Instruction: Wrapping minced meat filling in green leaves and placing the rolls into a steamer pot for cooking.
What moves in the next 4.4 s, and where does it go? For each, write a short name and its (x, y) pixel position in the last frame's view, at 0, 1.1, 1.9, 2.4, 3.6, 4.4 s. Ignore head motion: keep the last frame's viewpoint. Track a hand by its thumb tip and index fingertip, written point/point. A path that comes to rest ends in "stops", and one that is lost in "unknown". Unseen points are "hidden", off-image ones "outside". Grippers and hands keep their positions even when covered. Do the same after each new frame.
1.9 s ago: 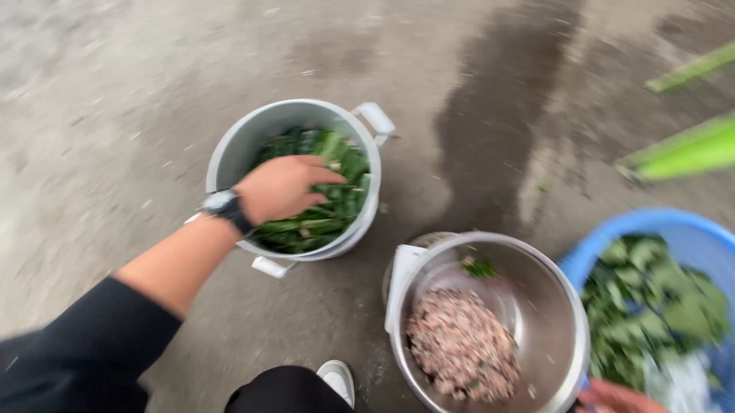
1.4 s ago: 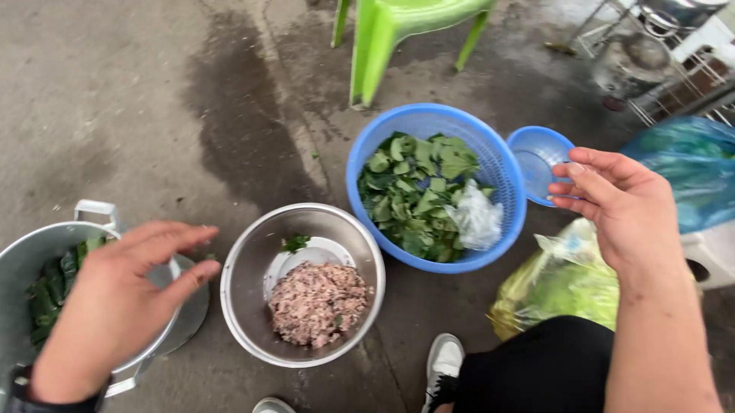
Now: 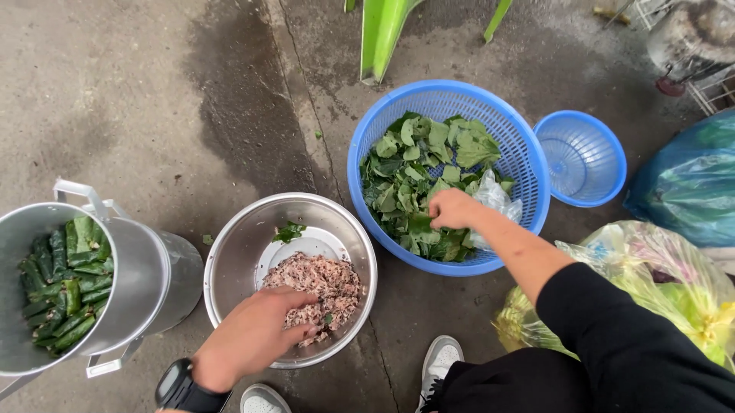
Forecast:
green wrapping leaf: (426, 226) (335, 360) (285, 333) (286, 342) (267, 305) (156, 266)
left hand: (315, 328)/(317, 298) (281, 340)/(311, 325) (252, 310)/(265, 298) (278, 328)/(276, 305) (250, 309)/(255, 292) (147, 274)/(151, 270)
right hand: (430, 226)/(433, 223) (355, 369)/(350, 371) (294, 315)/(281, 302) (291, 328)/(269, 314) (269, 289)/(275, 265) (303, 313)/(300, 307)

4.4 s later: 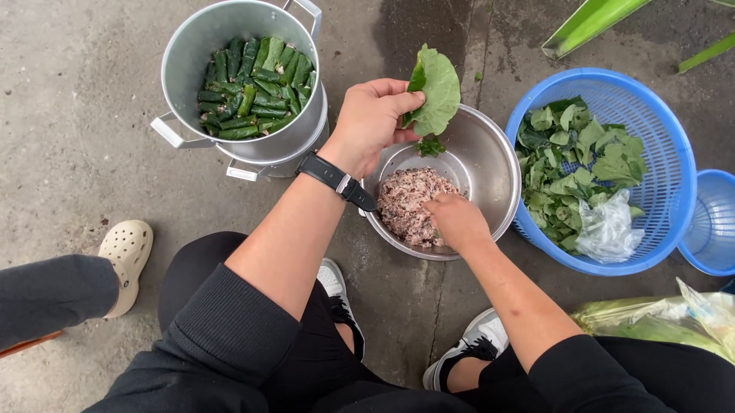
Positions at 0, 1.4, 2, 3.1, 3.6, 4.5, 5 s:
green wrapping leaf: (434, 92) (437, 104) (472, 142) (485, 147) (488, 154) (487, 146) (489, 147)
portion of minced meat filling: hidden (453, 199) (474, 164) (490, 176) (495, 184) (489, 175) (481, 171)
left hand: (426, 95)/(423, 94) (430, 105)/(427, 105) (464, 154)/(464, 151) (484, 169)/(475, 159) (486, 175)/(477, 164) (488, 167)/(477, 155) (488, 176)/(479, 156)
right hand: (434, 217)/(430, 211) (445, 204)/(456, 183) (468, 175)/(480, 152) (486, 191)/(491, 164) (478, 196)/(484, 167) (488, 185)/(493, 167) (498, 187)/(501, 172)

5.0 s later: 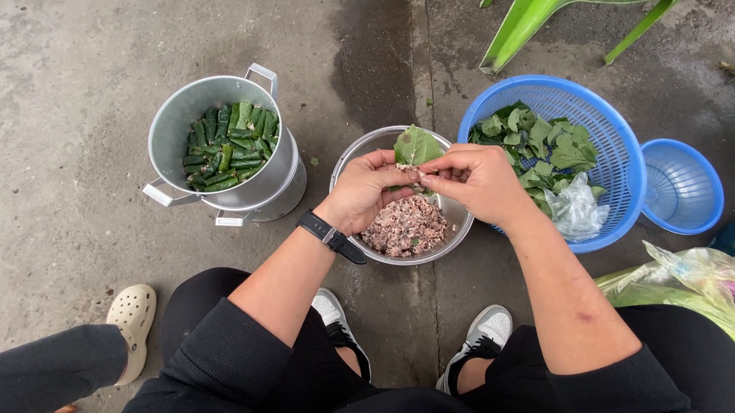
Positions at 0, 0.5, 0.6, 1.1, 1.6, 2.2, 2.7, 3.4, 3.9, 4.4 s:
green wrapping leaf: (416, 151) (415, 151) (412, 149) (414, 148) (408, 144) (385, 124) (415, 149) (396, 135) (395, 137) (411, 148)
portion of minced meat filling: (411, 171) (415, 171) (412, 170) (411, 169) (412, 167) (391, 143) (412, 170) (397, 157) (395, 157) (410, 172)
left hand: (420, 175)/(412, 161) (419, 173)/(410, 159) (418, 171)/(409, 158) (418, 171)/(408, 158) (412, 162)/(402, 151) (387, 140)/(379, 130) (417, 167)/(408, 154) (398, 151)/(388, 139) (399, 152)/(389, 141) (413, 166)/(406, 156)
right hand: (424, 180)/(423, 167) (425, 182)/(425, 166) (428, 179)/(427, 164) (421, 180)/(425, 162) (443, 160)/(449, 142) (418, 194)/(423, 196) (427, 170)/(444, 145) (427, 238)/(431, 233) (438, 197)/(442, 186) (420, 170)/(418, 159)

